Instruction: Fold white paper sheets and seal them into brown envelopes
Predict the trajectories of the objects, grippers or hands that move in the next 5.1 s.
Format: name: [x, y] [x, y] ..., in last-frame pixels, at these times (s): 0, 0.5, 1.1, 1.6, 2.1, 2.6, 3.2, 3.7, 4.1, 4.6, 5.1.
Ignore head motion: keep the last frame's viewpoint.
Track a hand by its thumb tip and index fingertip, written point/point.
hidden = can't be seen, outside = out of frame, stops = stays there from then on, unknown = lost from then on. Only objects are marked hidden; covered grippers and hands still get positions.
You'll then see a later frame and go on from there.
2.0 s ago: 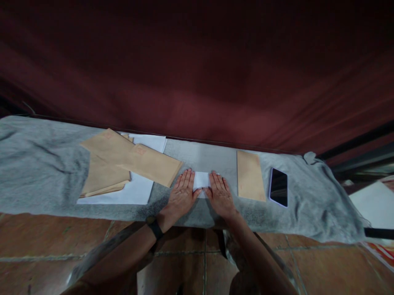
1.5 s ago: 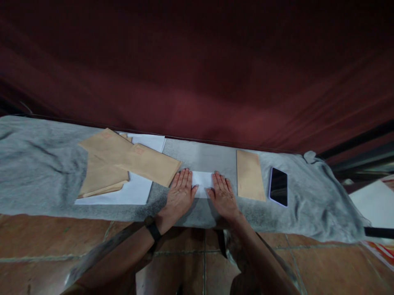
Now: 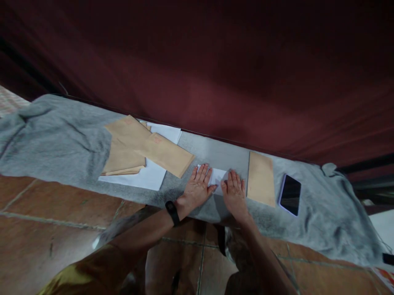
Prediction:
folded white paper: [217, 180] [211, 178] [214, 179] [217, 180] [216, 175] [215, 178] [214, 177] [214, 178] [212, 178] [212, 182] [217, 189]
brown envelope: [167, 155] [167, 155] [167, 155] [167, 155] [167, 155] [167, 155] [167, 155] [167, 155] [167, 155] [166, 152] [176, 162]
left hand: [214, 186]/[211, 169] [212, 185]/[211, 171] [215, 186]/[212, 171] [211, 187]/[206, 169] [207, 185]/[209, 171] [206, 184]/[202, 168] [207, 187]/[210, 173] [205, 183]/[203, 169] [201, 173]/[201, 164] [191, 169]/[191, 160] unknown
right hand: [223, 185]/[227, 172] [215, 186]/[217, 173] [221, 185]/[224, 172] [225, 185]/[229, 173] [215, 184]/[217, 171] [219, 184]/[225, 172] [213, 184]/[214, 172] [220, 183]/[225, 171] [212, 186]/[217, 172] [213, 183]/[215, 172] [210, 173]/[205, 170]

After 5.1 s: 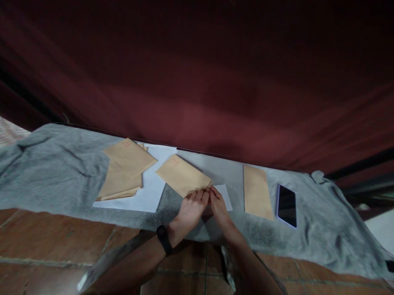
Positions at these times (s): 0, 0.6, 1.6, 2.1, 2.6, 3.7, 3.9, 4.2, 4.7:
brown envelope: [173, 181] [187, 194] [188, 193] [186, 193] [195, 191] [190, 183] [182, 175] stops
right hand: [207, 190]/[202, 188] [213, 194]/[206, 189] [217, 191]/[215, 185] [215, 191]/[210, 189] [218, 187]/[215, 186] [225, 182]/[222, 187] [213, 194]/[210, 190] [194, 215]/[201, 198] [212, 205]/[205, 198]

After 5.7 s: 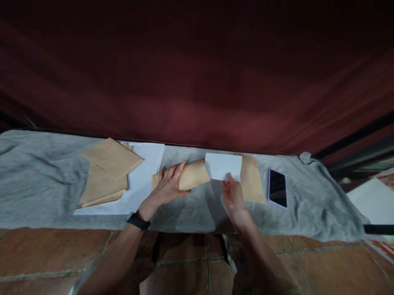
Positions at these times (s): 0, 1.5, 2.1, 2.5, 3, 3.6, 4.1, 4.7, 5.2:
folded white paper: [223, 166] [214, 172] [214, 173] hidden hidden hidden hidden hidden hidden
brown envelope: [182, 177] [182, 179] [186, 181] [187, 181] [189, 180] [197, 166] [193, 171] [191, 174] [191, 173]
left hand: [187, 192]/[184, 162] [188, 192]/[186, 163] [191, 196]/[191, 165] [191, 195]/[192, 165] [193, 196]/[193, 166] [200, 194]/[209, 180] [202, 199]/[207, 188] [192, 201]/[200, 193] [191, 202]/[199, 196]
right hand: [229, 174]/[230, 173] [220, 177]/[221, 176] [213, 181]/[211, 183] [212, 181]/[213, 179] [212, 182]/[210, 182] [209, 186]/[209, 181] [206, 190]/[207, 193] [211, 194]/[210, 188] [208, 195]/[205, 197]

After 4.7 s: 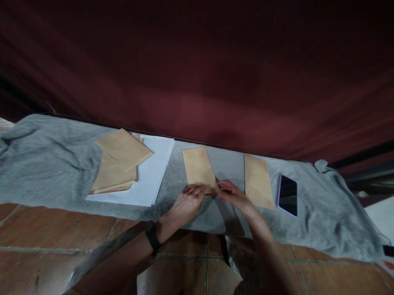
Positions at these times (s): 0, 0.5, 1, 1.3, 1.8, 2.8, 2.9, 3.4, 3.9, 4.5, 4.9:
left hand: [198, 198]/[207, 192] [198, 200]/[205, 194] [194, 197]/[203, 187] [196, 191]/[203, 179] [208, 170]/[208, 160] [204, 181]/[209, 172] [204, 184]/[209, 175] [201, 183]/[207, 178] [204, 185]/[209, 178] [194, 193]/[191, 177] [195, 189]/[184, 170]
right hand: [218, 194]/[217, 187] [215, 194]/[212, 196] [212, 190]/[207, 189] [200, 199]/[199, 184] [198, 199]/[200, 185] [205, 195]/[195, 192] [208, 193]/[199, 193] [212, 190]/[205, 192] [209, 192]/[205, 194] [199, 199]/[197, 189] [197, 201]/[201, 184]

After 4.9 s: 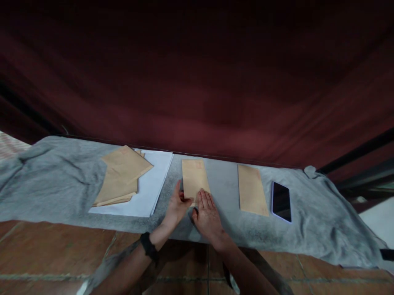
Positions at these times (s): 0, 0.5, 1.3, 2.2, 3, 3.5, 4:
brown envelope: [196, 181] [204, 179] [201, 193] [199, 193] [199, 195] [199, 195] [200, 192]
left hand: [191, 199]/[181, 181] [203, 195]/[200, 188] [191, 212]/[191, 191] [204, 238]/[213, 219] [197, 256]/[213, 229] [202, 244]/[212, 229] [193, 217]/[198, 210]
right hand: [194, 211]/[198, 194] [211, 193]/[200, 190] [200, 205]/[196, 193] [193, 188]/[191, 178] [200, 195]/[199, 184] [204, 191]/[205, 179] [200, 228]/[195, 210]

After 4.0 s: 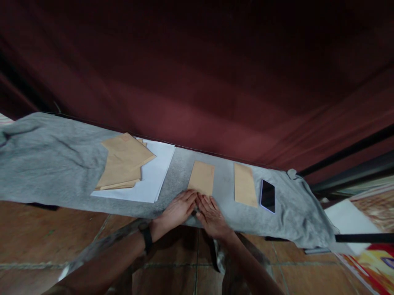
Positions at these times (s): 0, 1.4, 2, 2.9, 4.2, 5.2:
brown envelope: [201, 184] [224, 177] [247, 182] [244, 184] stops
left hand: [194, 205]/[198, 199] [203, 201]/[207, 195] [196, 198]/[198, 199] [161, 182]/[159, 177] [158, 178]/[156, 177] [169, 182]/[170, 182]
right hand: [198, 214]/[195, 199] [227, 194]/[227, 197] [247, 198]/[250, 201] [242, 202]/[240, 204] unknown

